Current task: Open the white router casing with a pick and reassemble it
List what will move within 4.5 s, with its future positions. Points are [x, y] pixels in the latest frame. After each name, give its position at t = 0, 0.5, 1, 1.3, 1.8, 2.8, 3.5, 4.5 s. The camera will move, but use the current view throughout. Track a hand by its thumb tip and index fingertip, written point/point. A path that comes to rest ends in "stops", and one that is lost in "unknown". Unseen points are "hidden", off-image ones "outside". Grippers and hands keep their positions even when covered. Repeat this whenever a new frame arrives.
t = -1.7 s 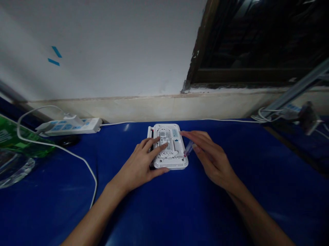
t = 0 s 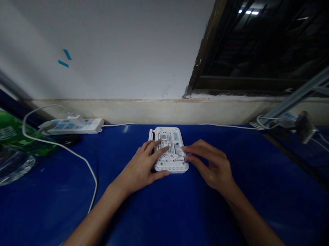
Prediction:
small screwdriver with clear handle: [187, 156] [187, 155] [188, 155] [185, 156] [189, 158] [184, 157] [207, 144] [203, 146]
left hand: [169, 173]/[169, 147] [168, 173]/[169, 148] [168, 173]/[169, 147] [169, 173]/[169, 148] [169, 173]/[170, 148] [169, 173]/[170, 148] [172, 177]/[174, 162] [150, 177]/[163, 161]
right hand: [187, 156]/[182, 147] [189, 155]/[183, 143] [193, 154]/[182, 141] [185, 157]/[180, 147] [184, 162]/[181, 150] [181, 163]/[178, 149] [199, 145]/[211, 128] [196, 149]/[205, 132]

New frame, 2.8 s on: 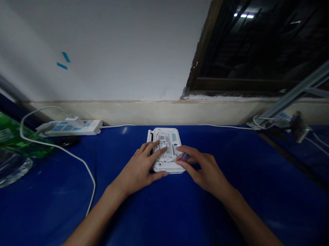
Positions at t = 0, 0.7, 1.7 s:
small screwdriver with clear handle: [182, 157] [205, 144] [201, 146]
left hand: [167, 173]/[168, 148] [171, 177]/[172, 162] [148, 177]/[162, 161]
right hand: [180, 163]/[176, 149] [196, 145]/[208, 128] [193, 149]/[202, 132]

